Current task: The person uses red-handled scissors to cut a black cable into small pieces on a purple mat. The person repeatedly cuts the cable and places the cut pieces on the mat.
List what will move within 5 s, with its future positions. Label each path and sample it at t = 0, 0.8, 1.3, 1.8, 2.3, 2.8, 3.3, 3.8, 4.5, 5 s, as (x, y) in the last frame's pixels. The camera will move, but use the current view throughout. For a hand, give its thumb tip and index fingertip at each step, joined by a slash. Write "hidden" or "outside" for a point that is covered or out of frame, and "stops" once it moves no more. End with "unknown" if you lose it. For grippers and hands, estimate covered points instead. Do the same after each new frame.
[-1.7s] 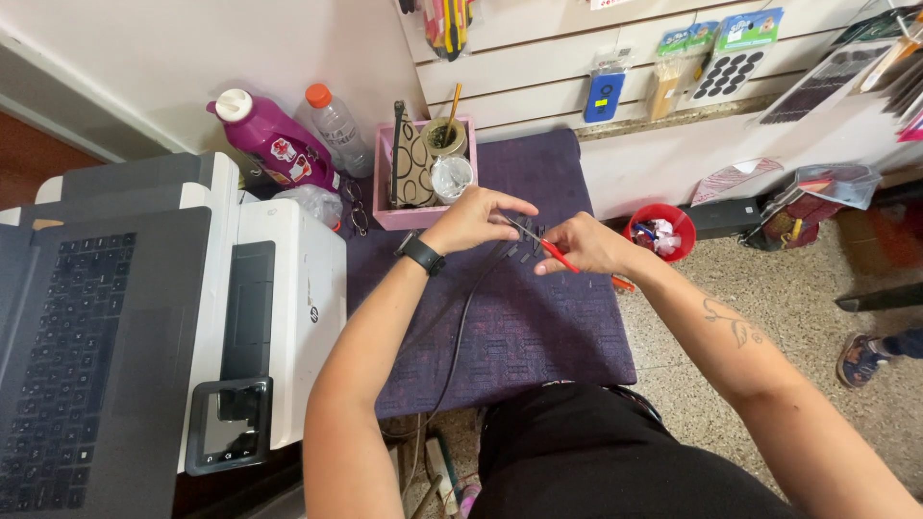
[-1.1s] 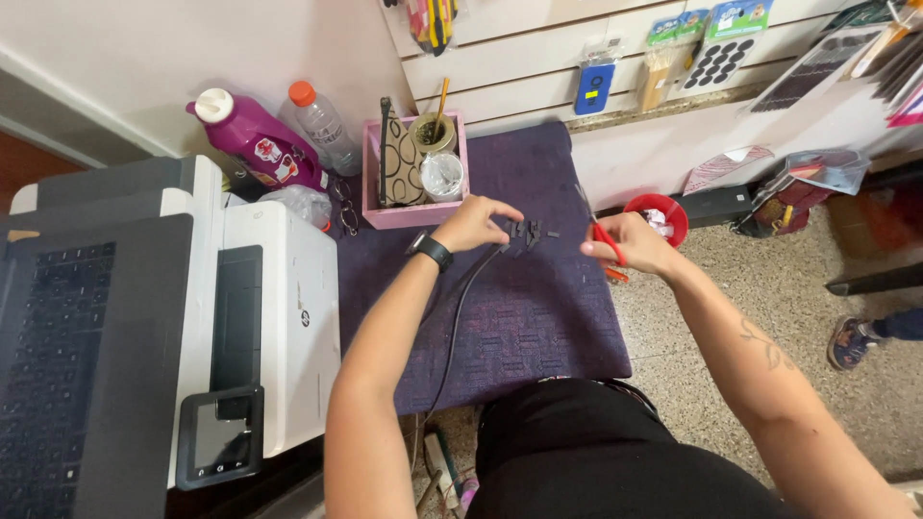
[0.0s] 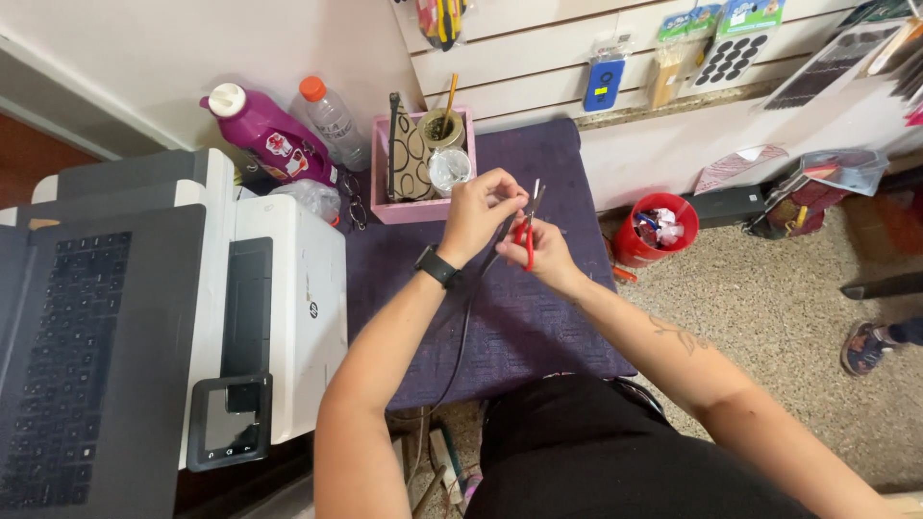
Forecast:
red-handled scissors: (531, 231) (547, 242) (546, 235) (548, 234) (625, 224) (601, 227) (542, 225) (558, 254) (551, 246) (552, 245)
left hand: (528, 201)/(517, 199) (513, 215)/(527, 181) (516, 221)/(533, 184) (514, 220)/(532, 183) (516, 238)/(536, 215) (516, 219)/(522, 195) (534, 227)/(534, 192) (509, 226)/(529, 194) (515, 240)/(540, 202) (514, 242)/(542, 205)
right hand: (496, 248)/(504, 235) (535, 272)/(541, 259) (532, 261)/(545, 254) (535, 264)/(551, 258) (604, 245)/(610, 247) (569, 247)/(575, 228) (501, 243)/(516, 232) (545, 282)/(549, 268) (540, 274)/(554, 265) (543, 271)/(555, 262)

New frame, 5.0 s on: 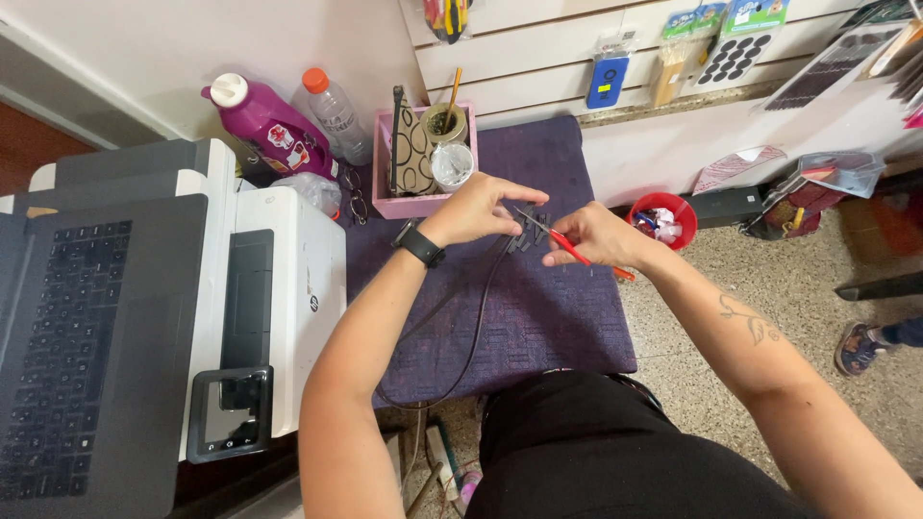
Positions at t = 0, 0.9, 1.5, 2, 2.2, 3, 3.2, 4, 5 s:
red-handled scissors: (557, 238) (612, 240) (563, 225) (548, 208) (557, 227) (554, 226) (553, 225) (606, 214) (549, 207)
left hand: (519, 234)/(547, 197) (512, 238)/(535, 211) (543, 214)/(545, 181) (525, 203)/(533, 182) (512, 197)/(531, 169) (524, 213)/(545, 177) (525, 213)/(545, 177) (514, 230)/(533, 200) (525, 212)/(528, 190)
right hand: (546, 264)/(559, 255) (595, 263)/(601, 261) (526, 244)/(533, 223) (509, 227)/(519, 215) (534, 249)/(535, 248) (541, 254)/(556, 247) (542, 254)/(560, 246) (584, 239)/(589, 234) (509, 225)/(521, 212)

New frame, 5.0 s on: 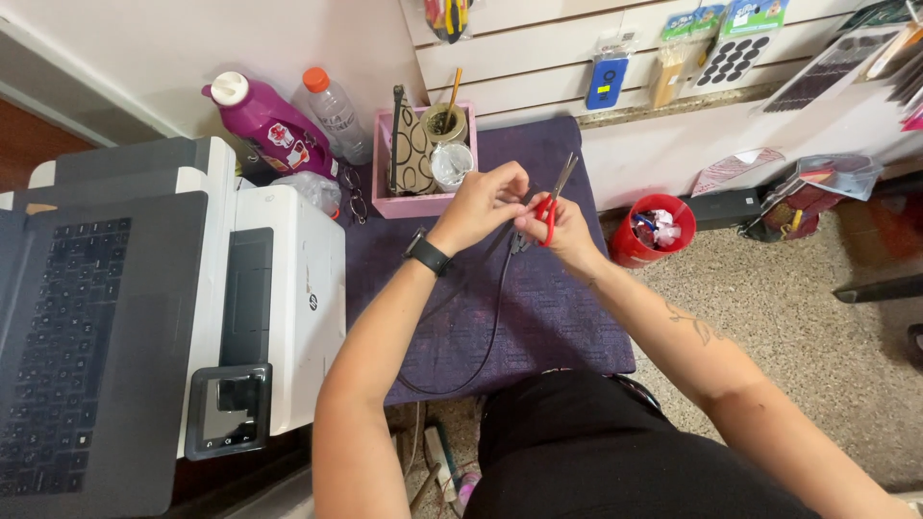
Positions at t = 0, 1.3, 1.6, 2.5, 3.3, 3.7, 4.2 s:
red-handled scissors: (551, 205) (559, 227) (559, 227) (604, 216) (537, 222) (543, 211) (558, 249)
left hand: (526, 209)/(530, 188) (523, 220)/(547, 182) (523, 221)/(547, 182) (518, 237)/(536, 209) (523, 209)/(524, 185) (524, 216)/(532, 186) (518, 232)/(542, 191)
right hand: (511, 222)/(523, 210) (546, 256)/(555, 247) (547, 255)/(561, 246) (581, 238)/(587, 235) (500, 236)/(511, 222) (505, 227)/(518, 215) (543, 275)/(546, 264)

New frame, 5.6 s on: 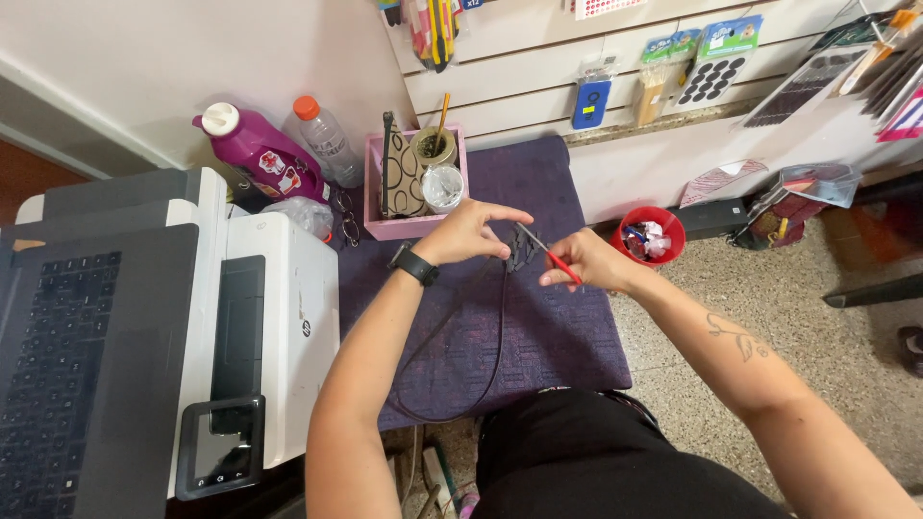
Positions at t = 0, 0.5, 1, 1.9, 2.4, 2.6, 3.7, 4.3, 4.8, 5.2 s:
red-handled scissors: (552, 257) (601, 245) (537, 246) (543, 258) (550, 261) (550, 260) (553, 254) (554, 255) (553, 253) (583, 245)
left hand: (507, 255)/(531, 219) (504, 254)/(520, 215) (523, 228)/(528, 204) (512, 248)/(528, 200) (516, 258)/(541, 210) (515, 259)/(541, 214) (515, 259)/(543, 219) (514, 259)/(542, 217) (511, 258)/(539, 217) (502, 257)/(524, 220)
right hand: (538, 288)/(551, 282) (578, 269)/(581, 264) (506, 270)/(508, 244) (523, 286)/(524, 273) (539, 293)/(546, 280) (540, 291)/(549, 278) (543, 285)/(556, 274) (542, 283)/(559, 275) (541, 281)/(557, 273) (566, 271)/(568, 264)

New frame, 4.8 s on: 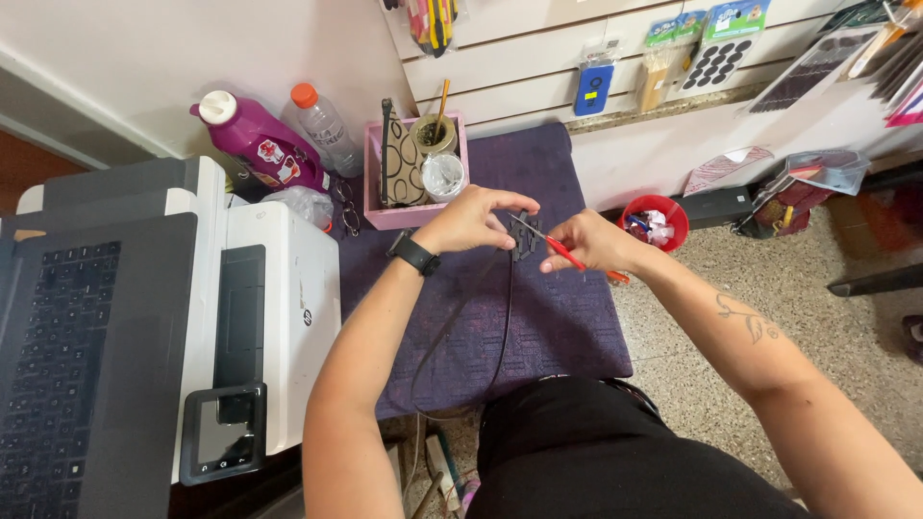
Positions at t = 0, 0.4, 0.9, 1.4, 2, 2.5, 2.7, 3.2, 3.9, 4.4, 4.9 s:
red-handled scissors: (554, 242) (584, 234) (590, 236) (505, 263) (502, 249) (509, 223) (551, 199) (575, 204) (579, 211) (587, 210) (577, 207)
long black cable: (506, 332) (506, 330) (508, 329) (507, 330) (312, 406) (401, 341) (441, 313) (474, 314) (507, 307) (496, 305) (496, 304)
left hand: (511, 247)/(540, 206) (502, 247)/(525, 209) (497, 254)/(515, 219) (478, 238)/(485, 238) (33, 456)/(66, 449) (186, 228)/(181, 231) (489, 111)/(492, 123) (562, 168)/(572, 126) (545, 198)/(554, 154) (536, 219)/(560, 164) (533, 221)/(558, 168)
right hand: (542, 271)/(558, 262) (567, 261)/(569, 254) (568, 257)/(570, 254) (505, 262)/(501, 245) (506, 248)/(503, 242) (503, 239)/(507, 223) (517, 213)/(515, 196) (534, 206)/(544, 195) (553, 237)/(546, 218) (580, 249)/(584, 232) (570, 243)/(582, 230)

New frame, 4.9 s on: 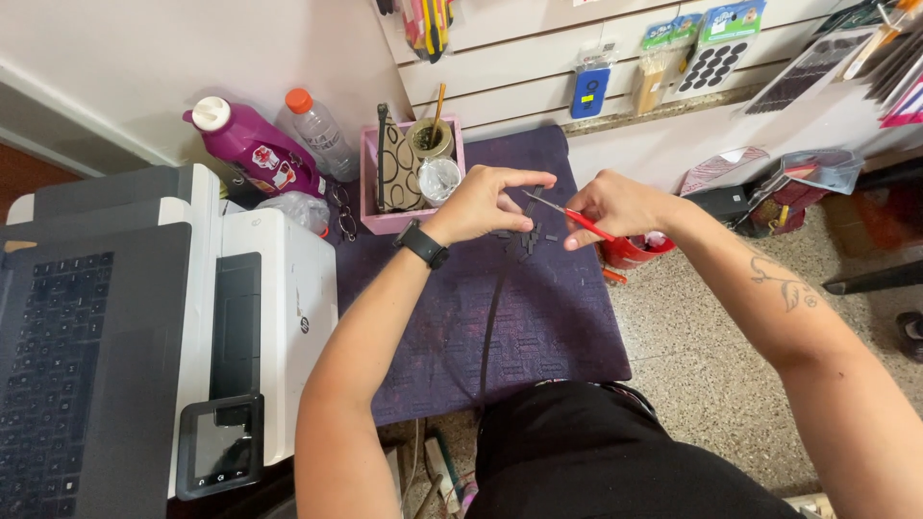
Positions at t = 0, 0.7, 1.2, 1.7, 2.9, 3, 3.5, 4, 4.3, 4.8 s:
red-handled scissors: (573, 215) (571, 220) (600, 225) (593, 228) (567, 234) (567, 234) (567, 236) (566, 235) (569, 238) (600, 237)
left hand: (529, 230)/(553, 177) (528, 233)/(552, 185) (513, 239)/(527, 206) (521, 235)/(523, 202) (529, 241)/(548, 196) (529, 241)/(547, 197) (528, 241)/(544, 199) (528, 241)/(545, 201) (529, 242)/(546, 201) (515, 251)/(526, 218)
right hand: (566, 251)/(577, 238) (568, 255)/(584, 241) (589, 260)/(591, 245) (571, 256)/(573, 236) (561, 266)/(578, 254) (562, 266)/(578, 254) (559, 267)/(580, 252) (560, 269)/(581, 252) (561, 269)/(577, 259) (587, 264)/(594, 259)

